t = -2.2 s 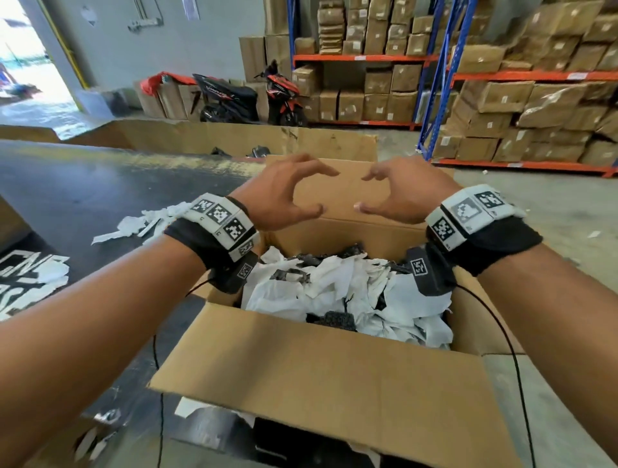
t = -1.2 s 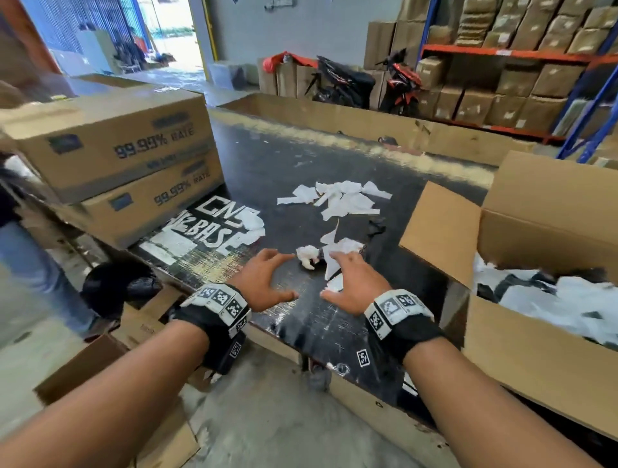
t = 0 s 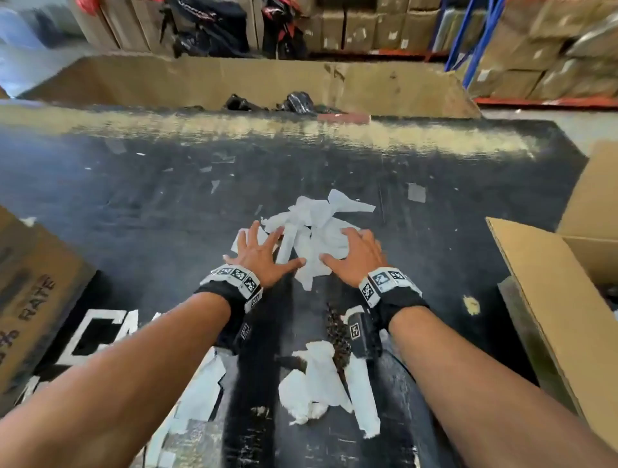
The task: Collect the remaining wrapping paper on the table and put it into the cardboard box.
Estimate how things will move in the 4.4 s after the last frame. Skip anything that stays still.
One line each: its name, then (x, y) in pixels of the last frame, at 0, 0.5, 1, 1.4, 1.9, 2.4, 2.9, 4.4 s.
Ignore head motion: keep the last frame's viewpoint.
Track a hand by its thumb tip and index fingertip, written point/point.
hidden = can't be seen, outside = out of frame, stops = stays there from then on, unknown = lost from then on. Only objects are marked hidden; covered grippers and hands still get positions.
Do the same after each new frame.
bunch of white wrapping paper: (309, 232) (308, 234) (303, 282) (307, 312) (312, 330) (312, 336) (287, 327) (294, 326)
left hand: (306, 261)/(284, 228) (315, 239)/(295, 208) (312, 301)/(302, 265) (280, 300)/(248, 263) (315, 350)/(303, 284) (302, 424)/(315, 323) (271, 372)/(248, 302) (284, 361)/(295, 316)
right hand: (321, 255)/(343, 232) (308, 217)/(326, 190) (301, 289)/(309, 257) (346, 287)/(377, 257) (317, 345)/(331, 299) (321, 406)/(335, 323) (290, 399)/(303, 317) (319, 324)/(297, 310)

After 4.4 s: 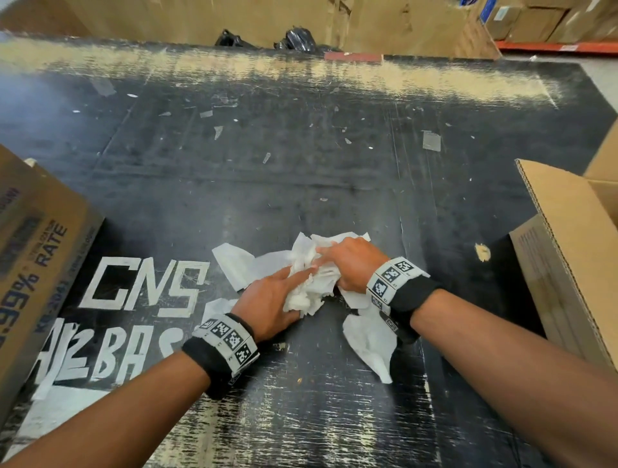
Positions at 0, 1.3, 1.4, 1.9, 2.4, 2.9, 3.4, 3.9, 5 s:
bunch of white wrapping paper: (314, 275) (325, 318) (325, 317) (323, 312) (329, 320) (329, 307) (325, 328) outside hidden
left hand: (304, 308)/(314, 266) (295, 325)/(287, 284) (303, 340)/(288, 289) (305, 326)/(304, 279) (290, 316)/(320, 287) (291, 307)/(311, 283) (282, 335)/(298, 295) outside outside
right hand: (337, 274)/(314, 260) (353, 365)/(349, 324) (346, 380)/(347, 319) (349, 378)/(343, 300) (358, 341)/(344, 316) (354, 323)/(344, 300) (364, 333)/(346, 305) outside outside

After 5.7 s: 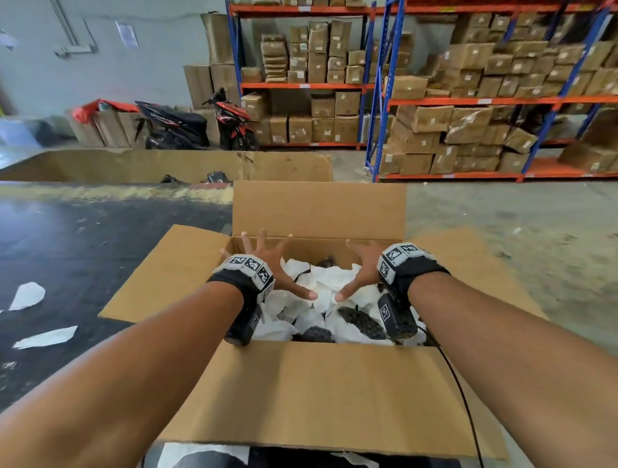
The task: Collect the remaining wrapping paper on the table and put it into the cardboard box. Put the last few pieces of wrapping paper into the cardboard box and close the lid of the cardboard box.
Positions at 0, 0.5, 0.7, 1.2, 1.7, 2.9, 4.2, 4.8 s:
bunch of white wrapping paper: (323, 294) (317, 305) (313, 315) (319, 304) stops
narrow white paper strip: (46, 338) (46, 338) (46, 338) (46, 338) (46, 338) (46, 338) (14, 331) (37, 336)
left hand: (318, 296)/(292, 235) (299, 341)/(302, 280) (284, 335)/(280, 308) (297, 332)/(315, 265) (302, 302)/(308, 246) outside outside/(1, 297) (9, 312)/(36, 300)
right hand: (337, 298)/(347, 240) (325, 321)/(331, 275) (345, 309)/(337, 288) (355, 326)/(340, 271) (345, 292)/(343, 241) outside/(35, 413) outside/(3, 321) (31, 329)/(32, 316)

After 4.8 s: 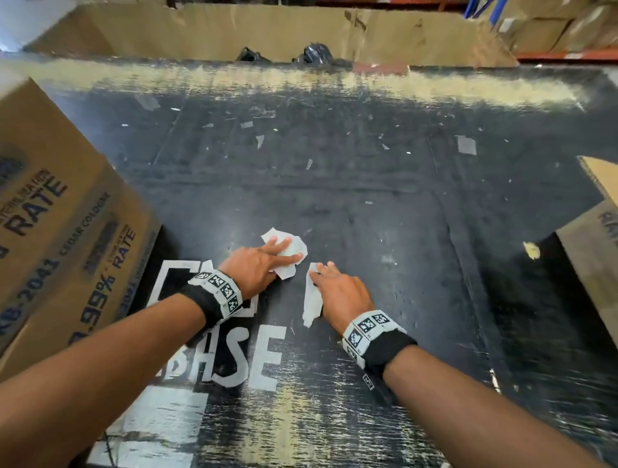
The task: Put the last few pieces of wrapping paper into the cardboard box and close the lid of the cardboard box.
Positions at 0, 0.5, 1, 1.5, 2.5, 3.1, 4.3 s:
small white paper scraps: (286, 251) (292, 268) (295, 279) (373, 289) outside outside hidden
narrow white paper strip: (312, 294) (304, 316) (321, 309) (398, 303) outside outside hidden
left hand: (279, 268)/(302, 251) (286, 278)/(303, 262) (271, 283)/(304, 271) (344, 297)/(381, 287) outside outside outside
right hand: (327, 293)/(312, 274) (315, 309)/(296, 292) (339, 306)/(318, 299) (416, 322)/(400, 291) outside outside outside

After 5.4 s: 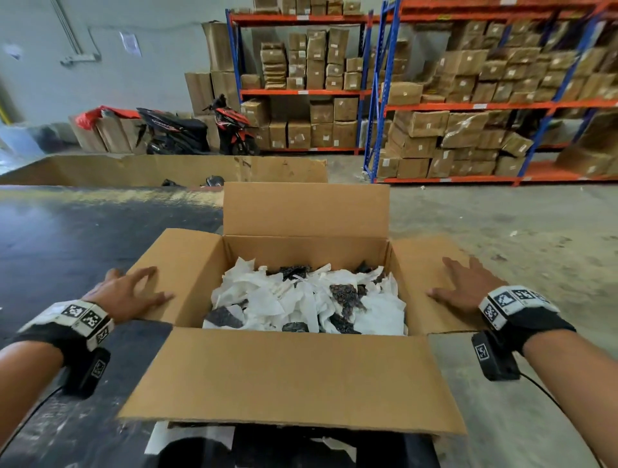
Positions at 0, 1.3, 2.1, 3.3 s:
cardboard box with flaps: (304, 304) (299, 301) (304, 294) (302, 316)
left hand: (177, 293)/(155, 269) (167, 309)/(168, 324) (266, 314)/(268, 282) (223, 301)/(209, 273)
right hand: (427, 290)/(446, 255) (407, 332)/(401, 315) (346, 233)/(354, 201) (365, 300)/(381, 270)

